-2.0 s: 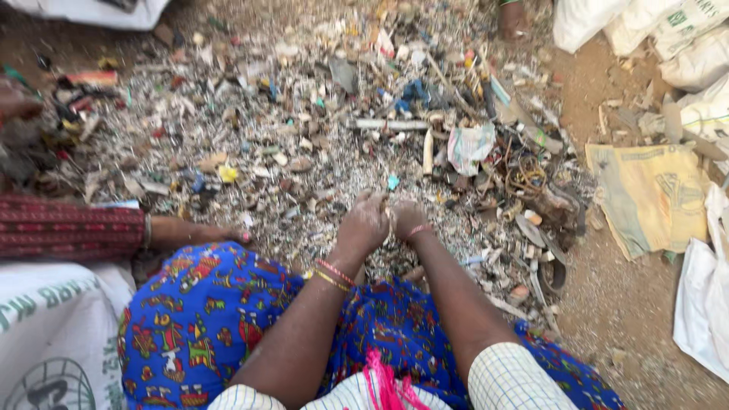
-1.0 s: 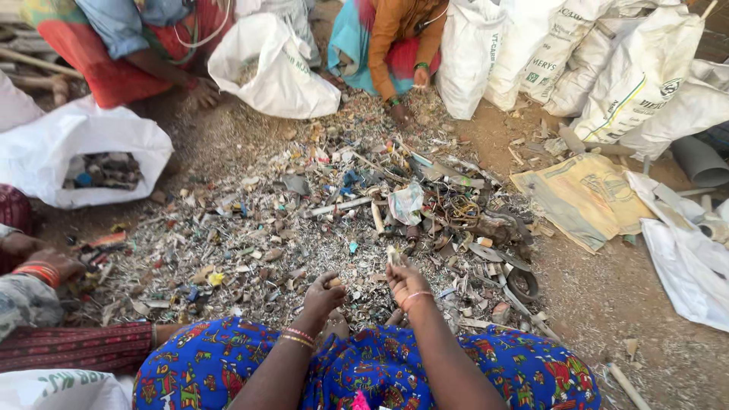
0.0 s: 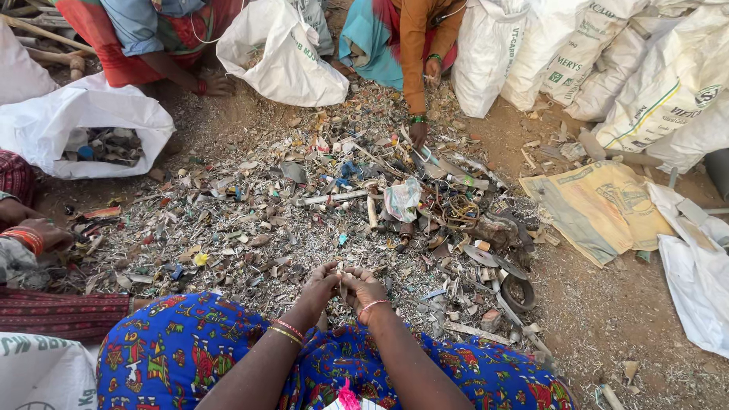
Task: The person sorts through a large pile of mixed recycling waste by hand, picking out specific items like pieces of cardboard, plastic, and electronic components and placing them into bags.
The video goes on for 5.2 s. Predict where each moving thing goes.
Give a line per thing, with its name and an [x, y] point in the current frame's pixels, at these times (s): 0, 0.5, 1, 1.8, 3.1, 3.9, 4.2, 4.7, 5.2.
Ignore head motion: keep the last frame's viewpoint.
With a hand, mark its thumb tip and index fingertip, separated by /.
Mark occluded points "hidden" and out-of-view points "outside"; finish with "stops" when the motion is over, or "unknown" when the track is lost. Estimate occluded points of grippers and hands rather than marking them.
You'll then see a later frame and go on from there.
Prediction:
small whitish plastic scrap: [346, 274] [330, 263] [245, 229] hidden hidden hidden hidden hidden hidden
small tan scrap piece: [335, 272] [299, 276] [176, 291] hidden hidden hidden hidden hidden hidden
left hand: [338, 274]/[337, 263] [333, 265]/[327, 259] [182, 298]/[160, 270] outside [274, 259]/[254, 257] [294, 256]/[274, 249] [304, 255]/[283, 246] [316, 256]/[293, 246] [312, 265]/[289, 257]
right hand: [345, 274]/[347, 268] [334, 272]/[330, 260] [228, 271]/[244, 245] [178, 404]/[155, 381] [355, 294]/[355, 287] [425, 282]/[425, 270] [421, 302]/[440, 299] [424, 273]/[437, 276] [335, 321]/[336, 302]

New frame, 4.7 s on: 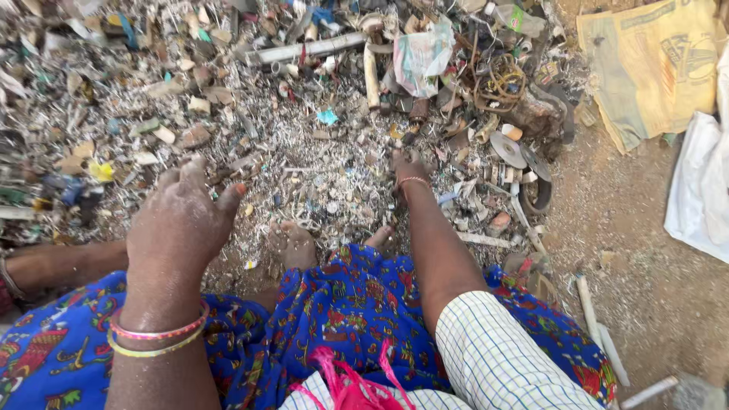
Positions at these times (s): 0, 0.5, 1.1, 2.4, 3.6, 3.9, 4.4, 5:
handful of shredded mixed debris: hidden hidden hidden hidden [313, 199] [313, 199] [328, 186] [340, 173]
left hand: [240, 188]/[192, 160] [236, 201]/[189, 177] [217, 223]/[180, 195] [197, 244]/[182, 193] [302, 246]/[276, 188] [290, 212]/[289, 175] [313, 202]/[317, 154] [328, 180]/[328, 150]
right hand: [396, 153]/[409, 154] [281, 233]/[280, 204] [323, 229]/[323, 209] [340, 194]/[368, 172] [331, 242]/[373, 183] [337, 236]/[373, 179] [322, 214]/[348, 170] [339, 188]/[353, 160]

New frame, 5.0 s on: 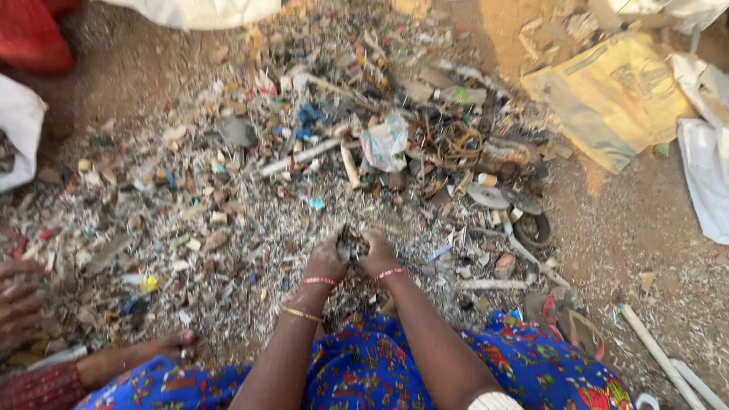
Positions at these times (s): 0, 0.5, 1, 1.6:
handful of shredded mixed debris: [353, 245] [352, 276] [347, 271] [341, 275]
left hand: [340, 253]/[336, 229] [341, 286]/[332, 262] [338, 286]/[332, 259] [315, 294]/[281, 245]
right hand: [352, 258]/[360, 231] [363, 295]/[372, 245] [357, 280]/[353, 259] [376, 290]/[391, 241]

